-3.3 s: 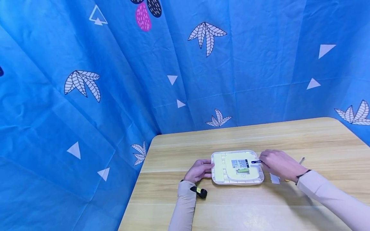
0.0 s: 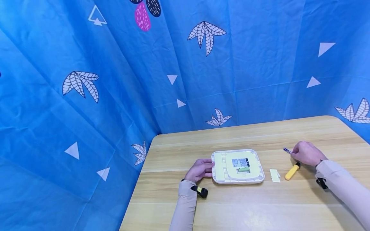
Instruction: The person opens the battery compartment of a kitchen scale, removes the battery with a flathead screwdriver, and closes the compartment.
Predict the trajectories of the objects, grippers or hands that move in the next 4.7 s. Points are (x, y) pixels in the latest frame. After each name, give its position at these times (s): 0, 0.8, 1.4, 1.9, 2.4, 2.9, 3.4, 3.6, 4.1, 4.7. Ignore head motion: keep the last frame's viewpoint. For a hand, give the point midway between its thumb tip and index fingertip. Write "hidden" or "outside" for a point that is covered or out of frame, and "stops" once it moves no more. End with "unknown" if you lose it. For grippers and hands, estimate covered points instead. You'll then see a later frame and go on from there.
green battery: (243, 169) (243, 169) (243, 169) (243, 169) (243, 169) (244, 169) (243, 169) (243, 169) (245, 169) (250, 166)
right hand: (292, 158) (270, 150) (253, 160) (249, 168) (247, 171) (247, 172) (247, 171) (247, 171) (249, 170) (255, 167)

